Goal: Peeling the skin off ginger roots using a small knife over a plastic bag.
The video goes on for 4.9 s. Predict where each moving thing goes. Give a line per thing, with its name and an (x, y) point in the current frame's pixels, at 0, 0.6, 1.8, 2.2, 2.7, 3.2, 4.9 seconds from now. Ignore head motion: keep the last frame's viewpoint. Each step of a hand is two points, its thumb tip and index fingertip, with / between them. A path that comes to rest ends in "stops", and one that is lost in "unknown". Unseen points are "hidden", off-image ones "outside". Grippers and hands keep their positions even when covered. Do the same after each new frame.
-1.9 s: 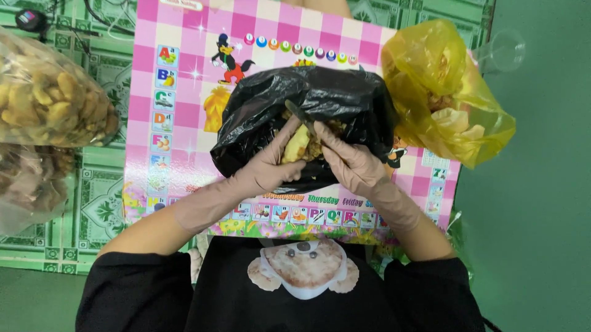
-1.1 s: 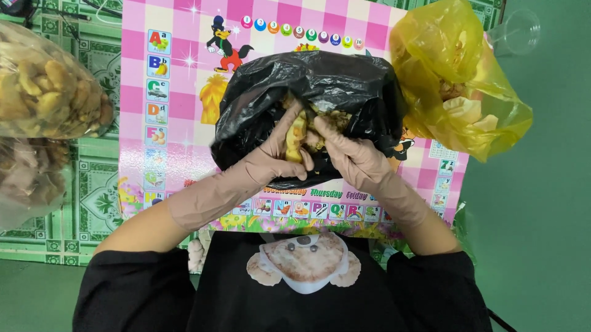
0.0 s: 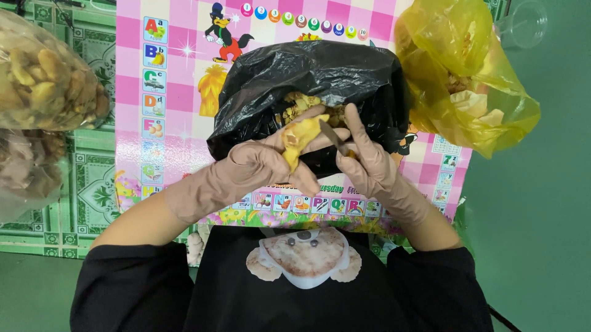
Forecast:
partly peeled ginger root: (299, 138) (308, 141) (289, 133) (299, 150) (300, 147) (290, 128) (289, 123)
small knife with yellow handle: (336, 140) (301, 162) (318, 132) (304, 165) (305, 157) (316, 131) (322, 120)
left hand: (285, 176)/(322, 104) (304, 179)/(317, 115) (286, 128)/(311, 123) (278, 124)/(310, 157) (288, 125)/(291, 176) (275, 119)/(300, 142) (293, 122)/(298, 113)
right hand: (336, 166)/(339, 120) (316, 171)/(312, 136) (329, 160)/(324, 124) (312, 174)/(310, 136) (315, 172)/(312, 138) (323, 150)/(321, 114) (337, 137)/(324, 109)

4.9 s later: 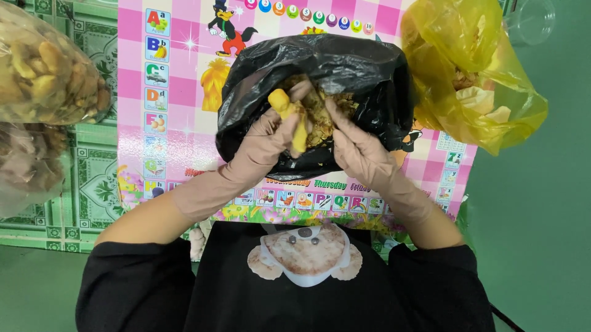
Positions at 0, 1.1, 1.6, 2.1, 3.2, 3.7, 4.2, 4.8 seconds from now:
partly peeled ginger root: (293, 118) (299, 150) (300, 150) (300, 149) (297, 153) (299, 141) (300, 151) (300, 151)
small knife with yellow handle: (327, 115) (308, 152) (302, 139) (309, 150) (305, 157) (306, 139) (304, 139) (310, 147)
left hand: (297, 117)/(302, 107) (311, 160)/(308, 128) (307, 157)/(314, 126) (310, 151)/(314, 127) (310, 156)/(313, 129) (304, 149)/(311, 122) (309, 156)/(314, 140) (308, 152)/(319, 134)
right hand: (341, 132)/(329, 104) (316, 168)/(313, 127) (320, 165)/(314, 129) (318, 168)/(310, 128) (323, 176)/(314, 148) (321, 157)/(310, 124) (320, 159)/(309, 125) (318, 161)/(305, 130)

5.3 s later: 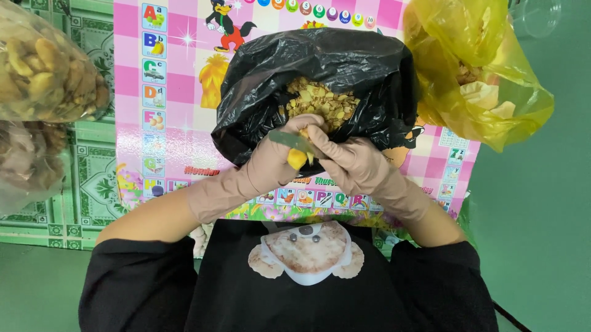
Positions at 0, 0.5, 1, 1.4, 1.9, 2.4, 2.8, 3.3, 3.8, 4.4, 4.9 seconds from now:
partly peeled ginger root: (299, 152) (300, 156) (301, 156) (304, 145) (302, 150) (303, 141) (303, 133) (301, 132) (299, 131) (302, 152) (302, 154)
small knife with yellow handle: (307, 147) (308, 151) (309, 149) (313, 154) (307, 153) (309, 123) (317, 104) (318, 100) (322, 105) (304, 156) (304, 152)
left hand: (313, 149)/(318, 126) (309, 154)/(318, 125) (318, 152)/(323, 134) (321, 158)/(328, 129) (319, 153)/(322, 128) (311, 155)/(315, 138) (313, 143)/(317, 116) (314, 140)/(316, 115) (313, 142)/(316, 117) (317, 151)/(315, 150) (313, 149)/(310, 151)
right hand: (329, 163)/(314, 141) (327, 165)/(317, 142) (328, 167)/(321, 140) (332, 166)/(317, 126) (324, 170)/(314, 143) (328, 145)/(322, 116) (332, 123)/(324, 106) (335, 118)/(323, 97) (328, 142)/(325, 109) (319, 171)/(318, 131) (317, 167)/(311, 134)

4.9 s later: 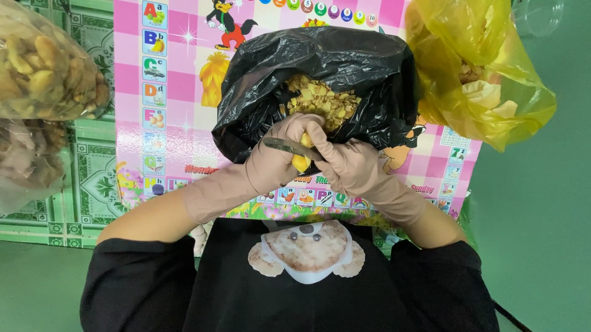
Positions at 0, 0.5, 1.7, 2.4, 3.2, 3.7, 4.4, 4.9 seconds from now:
partly peeled ginger root: (303, 153) (304, 146) (294, 140) (301, 153) (295, 142) (303, 144) (305, 147) (301, 150)
small knife with yellow handle: (305, 151) (309, 121) (320, 110) (306, 156) (307, 131) (308, 152) (308, 153) (305, 145)
left hand: (314, 148)/(311, 150) (308, 148)/(312, 139) (307, 143)/(309, 116) (322, 162)/(328, 141) (320, 138)/(315, 122) (315, 155)/(320, 121) (315, 158)/(320, 124) (319, 159)/(321, 128)
right hand: (318, 166)/(312, 133) (321, 151)/(317, 113) (330, 145)/(333, 106) (325, 166)/(320, 136) (320, 150)/(315, 116) (322, 169)/(326, 132) (321, 164)/(319, 125) (321, 159)/(314, 132)

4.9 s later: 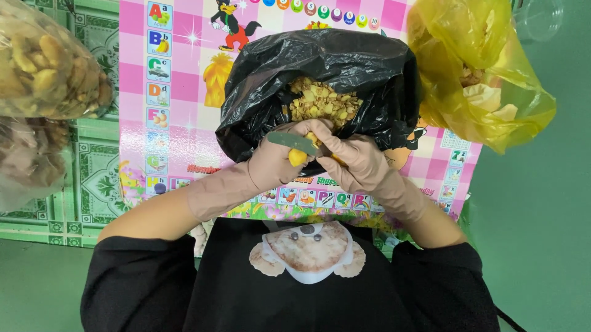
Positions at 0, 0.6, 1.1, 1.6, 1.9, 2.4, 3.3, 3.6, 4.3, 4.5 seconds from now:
partly peeled ginger root: (304, 150) (307, 149) (309, 148) (307, 132) (311, 146) (312, 151) (304, 144) (307, 135) (312, 138) (313, 140)
small knife with yellow handle: (307, 146) (310, 143) (310, 129) (341, 116) (310, 149) (313, 153) (310, 134) (334, 116) (314, 142) (313, 144)
left hand: (321, 160)/(324, 129) (318, 152)/(318, 147) (318, 144)/(318, 139) (330, 141)/(324, 116) (322, 151)/(321, 132) (325, 156)/(324, 152) (320, 149)/(324, 137) (327, 148)/(329, 124) (323, 146)/(325, 122) (320, 145)/(323, 129)
right hand: (323, 160)/(316, 133) (328, 158)/(323, 129) (321, 146)/(316, 119) (351, 109)/(345, 117) (335, 123)/(327, 111) (331, 163)/(317, 125) (330, 148)/(320, 121) (340, 127)/(327, 101) (336, 134)/(328, 105) (335, 141)/(329, 111)

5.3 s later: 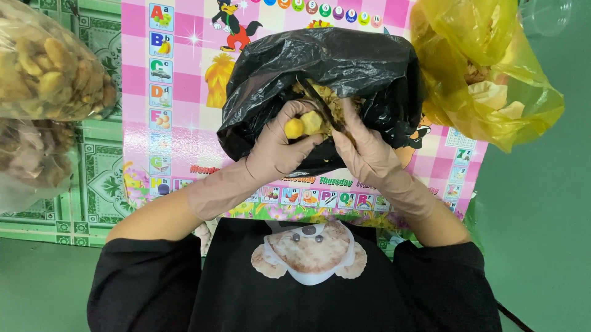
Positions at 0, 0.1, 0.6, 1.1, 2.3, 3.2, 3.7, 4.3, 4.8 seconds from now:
partly peeled ginger root: (305, 124) (304, 123) (306, 113) (317, 123) (320, 126) (315, 127) (317, 131) (308, 136) (315, 129)
small knife with yellow handle: (324, 109) (323, 107) (319, 110) (328, 142) (328, 129) (319, 154) (316, 159) (303, 159) (309, 143)
left hand: (320, 135)/(311, 113) (321, 134)/(309, 110) (316, 134)/(298, 87) (318, 144)/(307, 84) (326, 150)/(315, 89) (324, 169)/(323, 96) (328, 170)/(330, 101) (321, 166)/(324, 109) (325, 163)/(328, 105)
right hand: (335, 130)/(330, 102) (335, 128)/(329, 106) (331, 140)/(325, 101) (340, 161)/(341, 117) (342, 148)/(335, 113) (337, 171)/(325, 128) (334, 169)/(326, 133) (322, 159)/(304, 128) (330, 150)/(319, 118)

